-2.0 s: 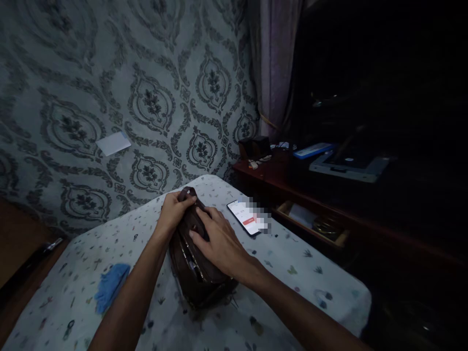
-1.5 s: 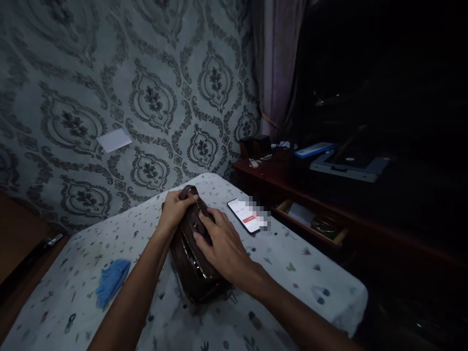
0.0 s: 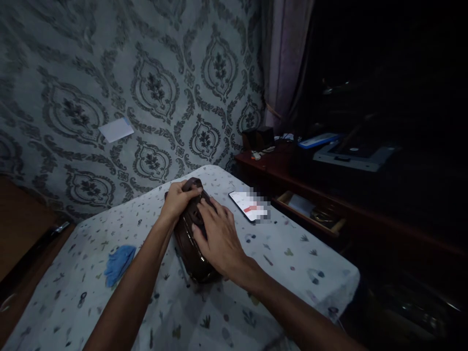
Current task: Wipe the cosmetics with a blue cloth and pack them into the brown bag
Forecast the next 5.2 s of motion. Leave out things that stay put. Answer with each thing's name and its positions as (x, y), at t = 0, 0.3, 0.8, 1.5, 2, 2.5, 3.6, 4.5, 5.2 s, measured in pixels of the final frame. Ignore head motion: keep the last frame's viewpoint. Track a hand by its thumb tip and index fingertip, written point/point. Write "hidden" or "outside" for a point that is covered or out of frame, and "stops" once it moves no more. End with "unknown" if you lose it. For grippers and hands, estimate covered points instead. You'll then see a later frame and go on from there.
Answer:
left hand: (205, 190)/(196, 192) (204, 190)/(195, 194) (206, 194)/(195, 194) (197, 196)/(194, 192) (178, 197)/(177, 205) (170, 200)/(174, 207) (185, 213)/(180, 215) (214, 233)/(209, 201) (218, 241)/(208, 201)
right hand: (196, 223)/(195, 205) (204, 229)/(201, 212) (202, 230)/(199, 215) (206, 228)/(203, 211) (201, 240)/(200, 223) (202, 244)/(199, 227) (205, 246)/(196, 235) (218, 239)/(217, 223) (228, 224)/(223, 215)

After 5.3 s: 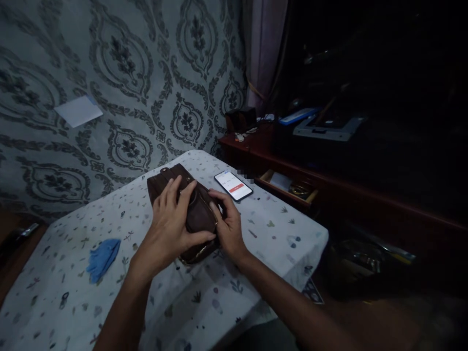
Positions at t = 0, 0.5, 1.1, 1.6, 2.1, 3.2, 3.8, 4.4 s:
left hand: (210, 229)/(195, 181) (188, 203)/(197, 195) (191, 229)/(201, 209) (200, 240)/(202, 215) (183, 215)/(181, 193) (189, 176)/(188, 177) (161, 194)/(162, 194) (164, 197)/(163, 212)
right hand: (212, 202)/(207, 195) (204, 219)/(204, 194) (197, 217)/(200, 192) (212, 210)/(210, 193) (203, 218)/(211, 190) (198, 225)/(198, 199) (193, 229)/(205, 195) (190, 232)/(203, 195)

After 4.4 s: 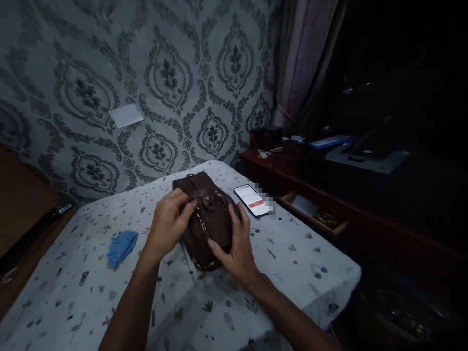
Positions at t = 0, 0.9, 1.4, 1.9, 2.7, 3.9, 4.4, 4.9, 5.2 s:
left hand: (195, 199)/(191, 213) (222, 194)/(221, 197) (223, 188)/(214, 197) (228, 198)/(220, 208) (233, 204)/(229, 213) (198, 209)/(197, 203) (197, 215)/(198, 228) (223, 222)/(231, 208) (228, 211)/(231, 214)
right hand: (210, 237)/(229, 204) (227, 225)/(238, 202) (221, 230)/(236, 201) (222, 233)/(239, 199) (220, 230)/(237, 201) (214, 235)/(237, 201) (214, 234)/(236, 201) (228, 228)/(236, 201) (227, 228)/(236, 201)

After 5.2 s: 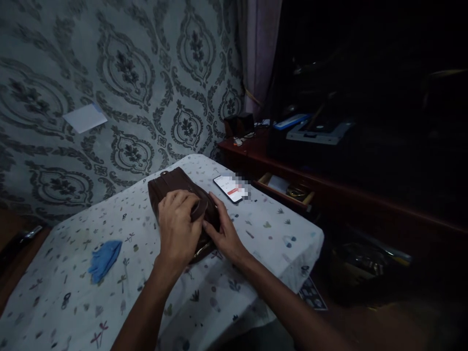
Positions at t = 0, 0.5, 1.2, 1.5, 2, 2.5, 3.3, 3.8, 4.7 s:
left hand: (199, 203)/(203, 205) (202, 213)/(209, 210) (173, 229)/(179, 225) (175, 239)/(184, 233) (196, 250)/(198, 248) (202, 257)/(208, 238) (204, 259)/(209, 241) (207, 263)/(211, 242) (208, 265)/(212, 247)
right hand: (202, 220)/(209, 191) (203, 219)/(209, 192) (190, 233)/(211, 192) (188, 234)/(211, 191) (206, 215)/(203, 203) (208, 201)/(201, 202) (213, 226)/(203, 226) (216, 236)/(204, 232) (217, 224)/(208, 219)

